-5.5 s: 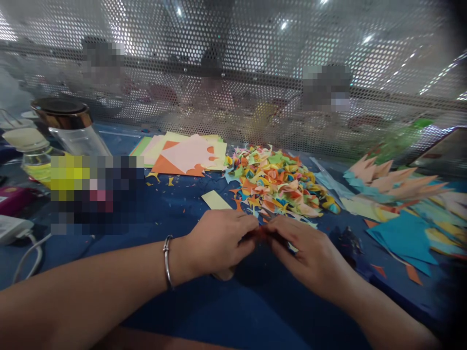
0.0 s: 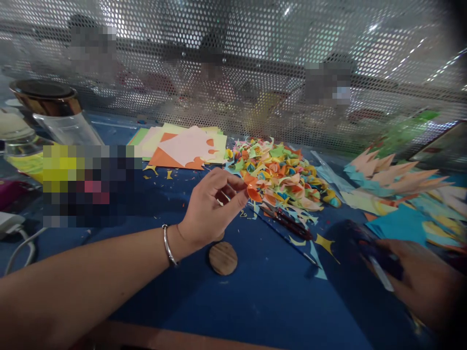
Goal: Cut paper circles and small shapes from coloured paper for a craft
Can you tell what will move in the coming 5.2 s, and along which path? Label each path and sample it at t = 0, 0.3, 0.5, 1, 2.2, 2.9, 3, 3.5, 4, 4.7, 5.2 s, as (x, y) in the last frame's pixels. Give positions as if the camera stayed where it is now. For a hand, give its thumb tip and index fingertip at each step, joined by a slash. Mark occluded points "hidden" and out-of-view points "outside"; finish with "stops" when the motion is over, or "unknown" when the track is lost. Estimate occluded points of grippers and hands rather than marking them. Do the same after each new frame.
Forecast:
small orange paper piece: (252, 191) (252, 191) (251, 192) (250, 193) (256, 200) (256, 201) (256, 200) (257, 202) (258, 205) (254, 198) (272, 176)
left hand: (274, 196)/(268, 196) (271, 200)/(269, 197) (268, 201)/(269, 197) (266, 202)/(265, 200) (269, 209)/(272, 212) (269, 209)/(271, 212) (268, 207)/(270, 210) (271, 209)/(275, 213) (273, 210)/(275, 214) (271, 201)/(268, 202) (288, 181)/(287, 181)

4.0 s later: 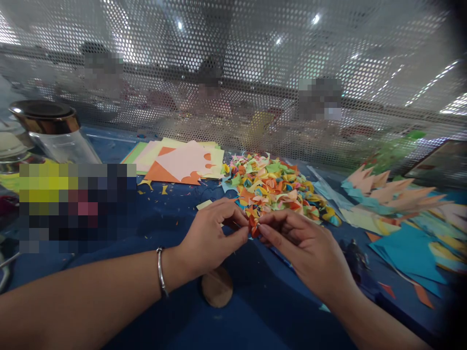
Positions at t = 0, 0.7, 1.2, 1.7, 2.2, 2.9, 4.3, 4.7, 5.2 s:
small orange paper piece: (253, 225) (250, 217) (269, 193) hidden hidden hidden hidden hidden hidden
pale yellow paper rectangle: (207, 206) (207, 206) (207, 206) (207, 206) (217, 220) (243, 237) (245, 229) (245, 225) (239, 226)
left hand: (269, 230)/(271, 234) (267, 219)/(264, 220) (284, 198)/(284, 198) (239, 216)/(240, 202) (242, 219)/(229, 211) (278, 233)/(271, 225) (276, 242)/(277, 225) (269, 222)/(272, 224) (265, 229)/(265, 216)
right hand: (285, 228)/(284, 230) (316, 219)/(317, 218) (270, 286)/(266, 285) (268, 283)/(265, 283) (271, 274)/(267, 273) (277, 235)/(280, 241) (296, 221)/(293, 216) (288, 228)/(286, 226) (288, 235)/(282, 232)

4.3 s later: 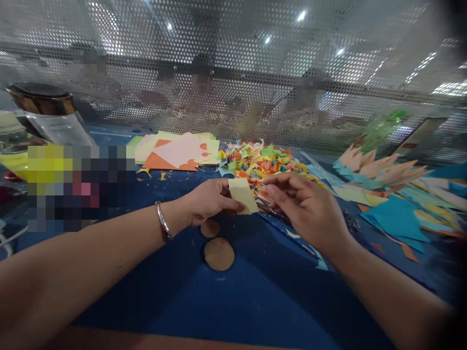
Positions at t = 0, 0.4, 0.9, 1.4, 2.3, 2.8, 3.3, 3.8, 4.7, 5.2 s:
pale yellow paper rectangle: (243, 195) (243, 194) (238, 199) (230, 207) stops
pink paper sheet: (180, 150) (180, 150) (180, 150) (180, 150) (183, 149) (225, 114) (249, 165) (246, 166) (231, 154) (232, 156)
small cardboard disc: (210, 227) (210, 227) (210, 227) (210, 227) (210, 227) (210, 227) (210, 227) (210, 227) (212, 227) (245, 192)
large cardboard disc: (219, 254) (219, 254) (219, 254) (219, 254) (219, 254) (219, 254) (219, 254) (219, 254) (219, 256) (230, 256)
left hand: (274, 212)/(274, 199) (267, 197)/(269, 198) (262, 205)/(262, 194) (263, 265)/(255, 239) (206, 168)/(207, 168) (221, 147)/(228, 141) (244, 178)/(247, 174) (271, 182)/(262, 182) (268, 156)/(259, 168) (267, 158)/(259, 173)
right hand: (291, 190)/(289, 189) (284, 200)/(282, 199) (285, 206)/(279, 205) (286, 206)/(282, 209) (287, 202)/(285, 206) (287, 196)/(288, 200) (311, 173)/(305, 182) (301, 182)/(307, 195) (240, 236)/(238, 229) (278, 194)/(282, 191)

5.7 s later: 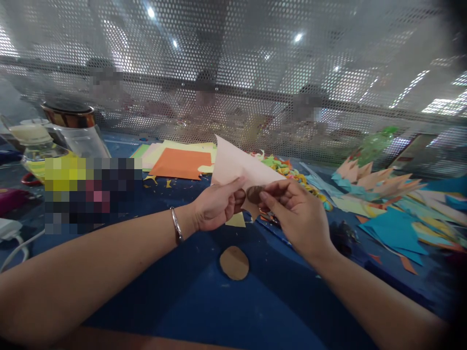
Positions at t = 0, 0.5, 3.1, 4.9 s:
pink paper sheet: (242, 171) (241, 171) (226, 176) (223, 179)
small cardboard disc: (255, 194) (256, 194) (238, 183) (240, 182)
dark thread snips: hidden hidden (278, 208) (263, 201)
left hand: (272, 177)/(276, 188) (281, 188)/(282, 191) (265, 183)/(261, 191) (264, 179)/(260, 181)
right hand: (284, 195)/(291, 194) (285, 193)/(292, 195) (302, 218)/(308, 223) (284, 195)/(283, 216)

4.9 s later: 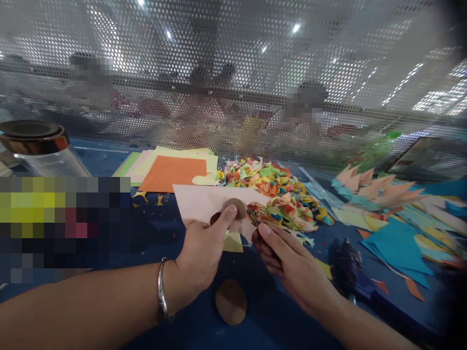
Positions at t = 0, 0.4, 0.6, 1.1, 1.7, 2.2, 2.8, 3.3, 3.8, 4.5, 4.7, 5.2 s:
pink paper sheet: (215, 204) (221, 208) (224, 210) (225, 205) (228, 197) (233, 194) (231, 194) (240, 189) (243, 185) (250, 180) (245, 180) (244, 181)
small cardboard disc: (234, 210) (239, 215) (242, 218) (241, 218) (238, 218) (240, 218) (229, 203) (238, 214) (245, 223) (249, 225) stops
right hand: (283, 226)/(282, 243) (283, 226)/(290, 244) (283, 225)/(288, 241) (283, 227)/(287, 243) (285, 227)/(288, 251) (287, 226)/(291, 249) (295, 226)/(287, 249) (293, 223)/(291, 248) (292, 225)/(296, 252) stops

